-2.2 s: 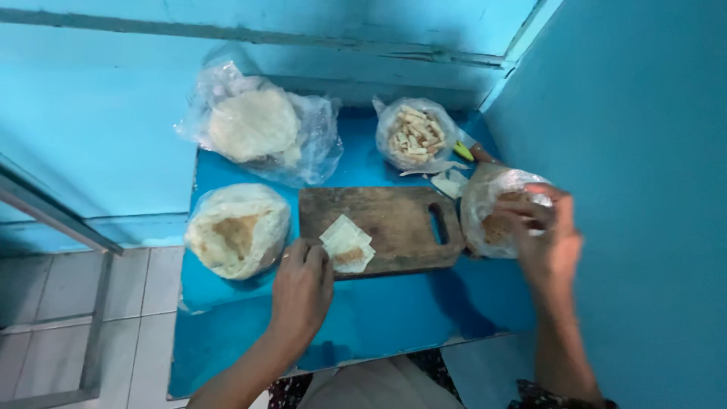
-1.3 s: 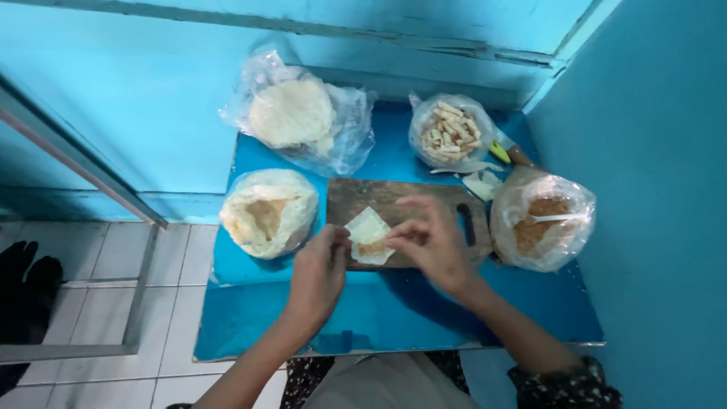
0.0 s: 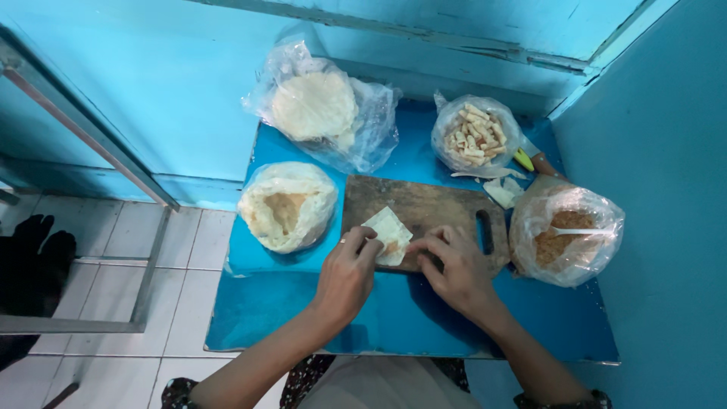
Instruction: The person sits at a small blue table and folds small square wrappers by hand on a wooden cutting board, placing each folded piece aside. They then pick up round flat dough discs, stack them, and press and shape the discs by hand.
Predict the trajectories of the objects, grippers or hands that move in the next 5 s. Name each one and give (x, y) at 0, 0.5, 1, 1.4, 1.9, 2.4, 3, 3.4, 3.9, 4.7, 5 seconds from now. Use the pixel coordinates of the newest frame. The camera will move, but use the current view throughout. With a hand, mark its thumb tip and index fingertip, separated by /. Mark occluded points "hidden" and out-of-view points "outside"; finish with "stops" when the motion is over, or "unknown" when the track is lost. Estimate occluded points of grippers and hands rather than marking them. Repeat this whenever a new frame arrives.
small square pastry wrapper: (387, 234) (385, 234) (382, 233) (383, 231) (383, 228) (385, 222) (386, 213) (382, 212) (382, 209) (382, 208) hidden
left hand: (368, 260)/(376, 246) (366, 261)/(374, 249) (360, 270)/(366, 250) (361, 264)/(368, 251) (360, 262)/(377, 247) (377, 242)/(375, 223) (373, 234)/(375, 228) (372, 233)/(373, 225) (370, 228)/(376, 217) (364, 232)/(374, 210) (374, 243)/(376, 233)
right hand: (419, 257)/(414, 249) (409, 255)/(397, 241) (405, 260)/(391, 251) (395, 272)/(393, 249) (400, 272)/(394, 245) (389, 245)/(397, 239) (389, 239)/(392, 231) (386, 230)/(390, 221) (389, 223)/(392, 216) (389, 228)/(387, 211) (457, 140)/(458, 125)

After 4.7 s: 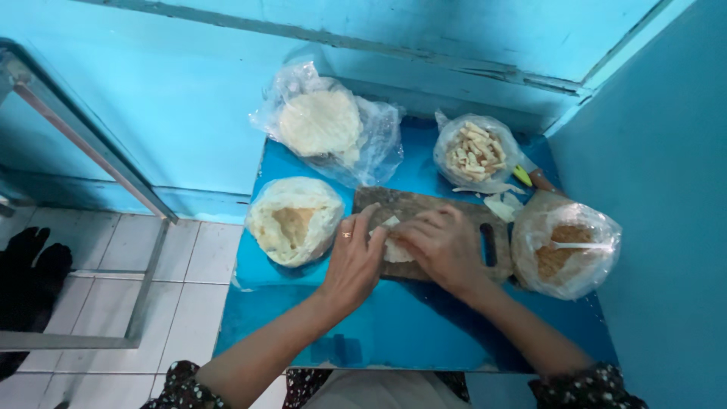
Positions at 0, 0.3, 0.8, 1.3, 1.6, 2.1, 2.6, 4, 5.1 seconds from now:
left hand: (374, 248)/(384, 226) (383, 259)/(385, 249) (392, 268)/(397, 257) (381, 268)/(382, 257) (389, 268)/(383, 256) (386, 265)/(380, 259) (376, 267)/(372, 258) (391, 271)/(391, 262) (388, 278)/(393, 272)
right hand: (398, 244)/(396, 228) (464, 160)/(464, 145) (568, 233)/(584, 210) (554, 280)/(564, 262) (547, 282)/(551, 258) (548, 271)/(561, 241) (428, 263)/(443, 223) (435, 272)/(441, 232) (418, 273)/(425, 242)

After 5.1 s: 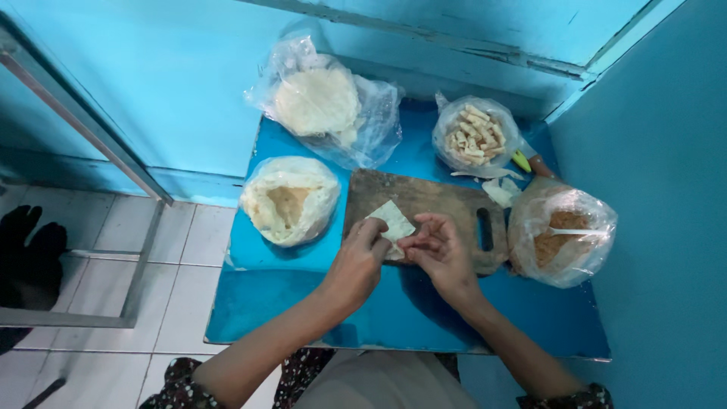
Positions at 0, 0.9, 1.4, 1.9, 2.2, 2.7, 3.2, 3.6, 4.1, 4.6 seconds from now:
small square pastry wrapper: (392, 224) (389, 216) (388, 209) (388, 205) (385, 202) (386, 202) (381, 203) (381, 201) (385, 199) hidden
left hand: (379, 255)/(384, 248) (383, 234)/(383, 228) (384, 224)/(386, 220) (386, 220)/(388, 213) (383, 218)/(386, 214) (379, 215)/(385, 206) (372, 221)/(381, 204) (368, 226)/(367, 221) (371, 229)/(368, 224) (395, 240)/(389, 233)
right hand: (410, 251)/(417, 220) (394, 239)/(394, 209) (401, 227)/(407, 209) (399, 223)/(402, 209) (400, 217)/(401, 204) (397, 211)/(403, 185) (391, 195)/(393, 170) (394, 223)/(384, 198) (389, 208)/(385, 174) (483, 109)/(515, 69)

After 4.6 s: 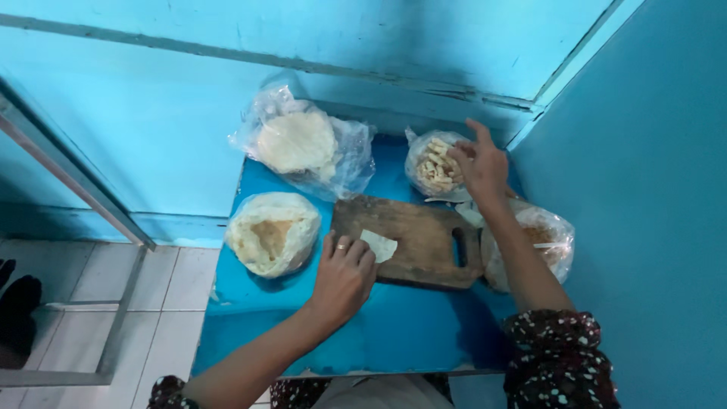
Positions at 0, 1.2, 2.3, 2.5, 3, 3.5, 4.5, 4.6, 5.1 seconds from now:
left hand: (374, 266)/(369, 260) (361, 256)/(358, 253) (357, 255)/(352, 252) (357, 256)/(353, 251) (366, 253)/(362, 251) (372, 251)/(377, 238) (368, 254)/(371, 230) (369, 253)/(370, 231) (370, 258)/(368, 252)
right hand: (445, 142)/(467, 107) (506, 274)/(495, 243) (371, 260)/(366, 232) (383, 254)/(372, 226) (407, 251)/(406, 216) (396, 254)/(399, 219) (383, 260)/(385, 229) (387, 251)/(388, 222) (388, 256)/(389, 232)

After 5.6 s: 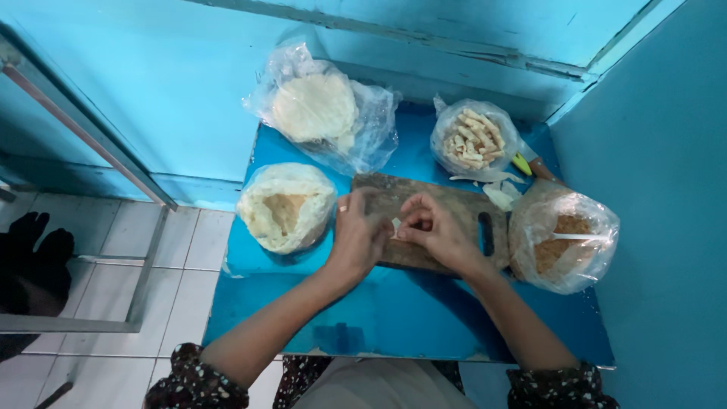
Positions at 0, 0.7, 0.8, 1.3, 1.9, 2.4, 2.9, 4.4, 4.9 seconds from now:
small square pastry wrapper: (396, 228) (393, 228) (396, 225) (401, 218) (385, 207) (400, 203) (389, 217) hidden hidden
small rolled pastry: hidden hidden hidden hidden hidden hidden hidden (466, 115) (436, 199)
left hand: (385, 234)/(387, 228) (386, 230)/(391, 218) (389, 224)/(391, 217) (387, 216)/(392, 200) (367, 205)/(376, 186) (398, 215)/(405, 198) (387, 218)/(385, 205) (400, 220)/(406, 203) (387, 206)/(397, 198)
right hand: (401, 232)/(404, 212) (399, 228)/(396, 212) (398, 228)/(396, 208) (402, 209)/(400, 189) (389, 215)/(388, 189) (411, 215)/(428, 176) (428, 214)/(429, 175) (454, 130)/(446, 113) (449, 189)/(432, 148)

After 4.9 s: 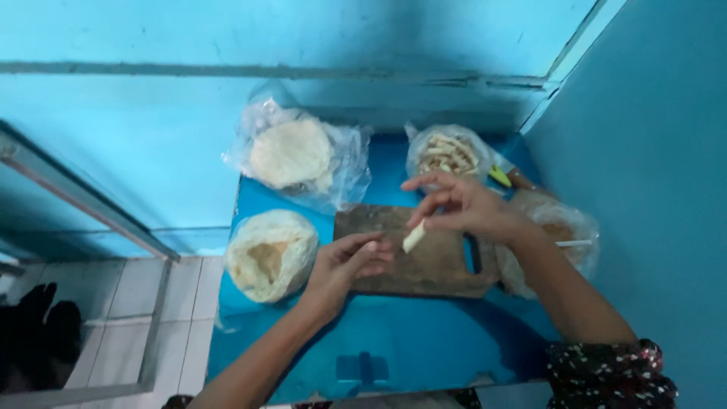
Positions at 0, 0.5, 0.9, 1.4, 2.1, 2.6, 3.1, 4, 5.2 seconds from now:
small rolled pastry: (415, 236) (387, 269) (378, 253) (388, 263) (378, 277) (379, 257) (382, 260) (377, 264) (385, 265)
left hand: (370, 248)/(381, 237) (383, 275)/(390, 255) (376, 263)/(380, 252) (380, 271)/(384, 261) (387, 288)/(380, 274) (373, 270)/(379, 260) (375, 270)/(380, 262) (371, 267)/(375, 263) (377, 278)/(376, 253)
right hand: (425, 225)/(404, 187) (390, 264)/(383, 223) (392, 257)/(393, 216) (401, 257)/(402, 221) (399, 281)/(391, 231) (393, 270)/(400, 255) (397, 266)/(402, 231) (389, 271)/(388, 242) (402, 266)/(402, 225)

